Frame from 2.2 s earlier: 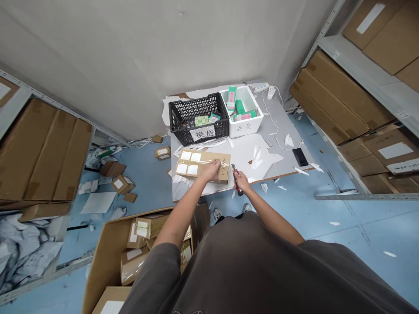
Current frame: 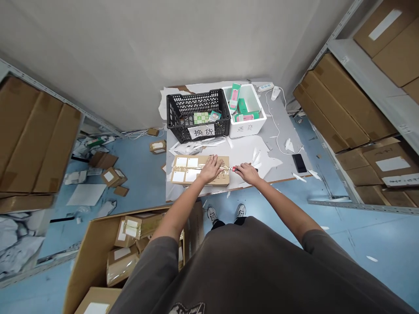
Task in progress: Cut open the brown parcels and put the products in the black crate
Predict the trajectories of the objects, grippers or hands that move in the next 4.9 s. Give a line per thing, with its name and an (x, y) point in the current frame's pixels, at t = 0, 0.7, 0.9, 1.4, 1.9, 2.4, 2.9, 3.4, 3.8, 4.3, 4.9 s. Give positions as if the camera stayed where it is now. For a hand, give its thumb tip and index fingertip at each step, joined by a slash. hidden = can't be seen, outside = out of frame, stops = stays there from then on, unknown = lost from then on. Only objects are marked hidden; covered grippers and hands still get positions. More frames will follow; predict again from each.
brown cardboard parcel with handwriting: (200, 170) (201, 171) (203, 168) (216, 165) (207, 164) (203, 168) (202, 166) (202, 170) stops
red utility knife: (238, 169) (231, 175) (235, 169) (244, 147) (225, 160) (234, 162) (235, 160) (233, 160) (233, 159) (240, 168) (236, 167)
left hand: (223, 170)/(223, 160) (199, 165)/(194, 156) (184, 172)/(175, 164) (201, 184)/(195, 173) (211, 191)/(202, 178) (211, 191)/(216, 173) (219, 185)/(216, 169) (221, 183)/(219, 168) stops
right hand: (236, 172)/(236, 169) (223, 176)/(230, 177) (227, 168)/(234, 171) (236, 149)/(240, 149) (217, 165)/(221, 158) (227, 167)/(230, 165) (228, 164)/(232, 163) (225, 164)/(229, 163) (224, 165)/(230, 163) (233, 159)/(235, 165) (233, 167)/(235, 168)

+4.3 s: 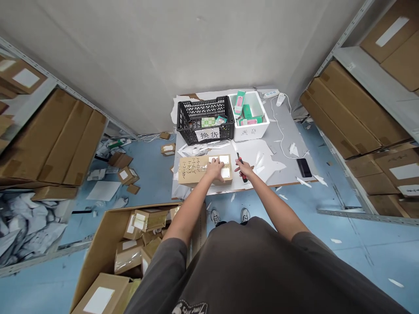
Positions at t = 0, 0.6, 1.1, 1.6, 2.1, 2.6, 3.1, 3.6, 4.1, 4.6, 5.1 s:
red utility knife: (242, 168) (237, 167) (232, 164) (252, 164) (237, 167) (230, 162) (235, 165) (244, 164) (242, 172) (243, 181) (247, 175)
left hand: (224, 183)/(224, 167) (224, 183)/(223, 167) (225, 183)/(221, 167) (225, 182)/(220, 166) (225, 184)/(221, 167) (224, 184)/(221, 167) (227, 185)/(223, 167) (227, 184)/(225, 167) (226, 183)/(225, 167) (226, 182)/(225, 166) (226, 168)/(226, 154)
right hand: (235, 159)/(236, 165) (234, 167)/(237, 168) (231, 166)/(232, 163) (251, 167)/(251, 164) (236, 166)/(238, 167) (231, 164)/(231, 164) (236, 167)/(237, 166) (243, 166)/(246, 166) (238, 170)/(240, 173) (236, 174)/(239, 178) (242, 167)/(243, 172)

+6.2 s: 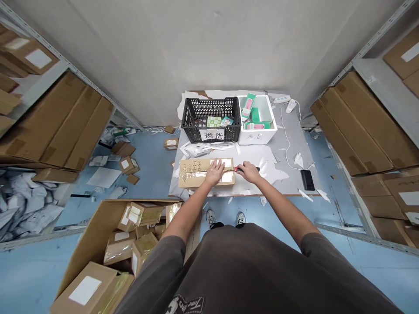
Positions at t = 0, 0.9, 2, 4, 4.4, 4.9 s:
red utility knife: (238, 169) (269, 184) stops
left hand: (226, 170)/(225, 164) (226, 172)/(224, 165) (201, 173)/(200, 165) (201, 201)/(198, 193) (200, 197)/(200, 196) (200, 197)/(199, 196)
right hand: (239, 172)/(239, 169) (273, 178)/(271, 181) (213, 185)/(217, 174) (215, 175)/(218, 180) (201, 166)/(201, 162) (201, 152)/(198, 138)

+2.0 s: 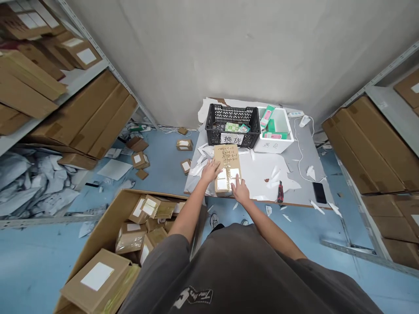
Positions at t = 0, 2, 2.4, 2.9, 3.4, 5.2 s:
brown cardboard parcel with handwriting: (227, 169) (220, 172) (225, 167) (226, 168) (220, 164) (226, 162)
left hand: (221, 172)/(220, 164) (219, 199)/(216, 191) (218, 195)/(218, 194) (218, 195)/(218, 193) (212, 193)/(211, 191) (217, 191)/(217, 189)
right hand: (232, 184)/(236, 175) (233, 175)/(235, 181) (223, 165)/(222, 161) (221, 153)/(219, 140) (221, 164)/(220, 151) (223, 172)/(226, 176)

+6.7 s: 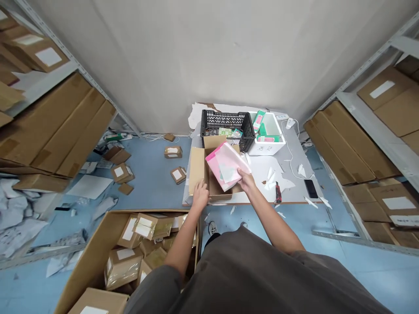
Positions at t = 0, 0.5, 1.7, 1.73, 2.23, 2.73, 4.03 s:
pink book: (227, 167) (254, 170) (252, 182) (252, 181) (252, 182) (251, 182) (267, 162)
translucent white wrapping sheet: (229, 166) (257, 172) (265, 180) (266, 180) (268, 180) (263, 182) (256, 186)
left hand: (210, 199)/(210, 196) (246, 181)/(242, 174) (256, 190)/(252, 186) (258, 191)/(253, 186) (246, 185)/(244, 186) (233, 188)/(234, 191) (258, 174)/(254, 161)
right hand: (236, 169)/(238, 167) (264, 180)/(262, 177) (275, 181)/(273, 182) (278, 182)/(276, 183) (280, 187)/(283, 183) (257, 185)/(259, 185) (275, 167)/(275, 159)

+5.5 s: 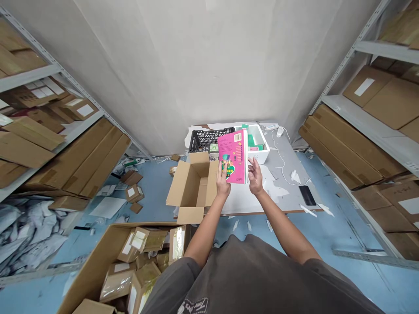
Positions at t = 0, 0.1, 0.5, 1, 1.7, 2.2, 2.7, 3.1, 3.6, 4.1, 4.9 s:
pink book: (233, 157) (234, 157) (230, 157) (234, 162) (237, 161) (233, 154) (221, 136) (218, 147) stops
left hand: (229, 175)/(227, 162) (230, 174)/(226, 162) (233, 173)/(232, 166) (225, 177)/(222, 166) (231, 175)/(228, 163) (236, 171)/(230, 153) (217, 145)/(213, 132) (216, 144)/(212, 134) (236, 168)/(232, 157) (235, 201)/(230, 193) (236, 196)/(240, 194)
right hand: (247, 171)/(249, 157) (248, 169)/(249, 156) (239, 164)/(244, 151) (245, 165)/(247, 155) (251, 162)/(253, 151) (245, 152)/(246, 139) (222, 134)/(221, 122) (226, 137)/(227, 128) (252, 161)/(252, 152) (264, 199)/(264, 192) (248, 194)/(246, 195)

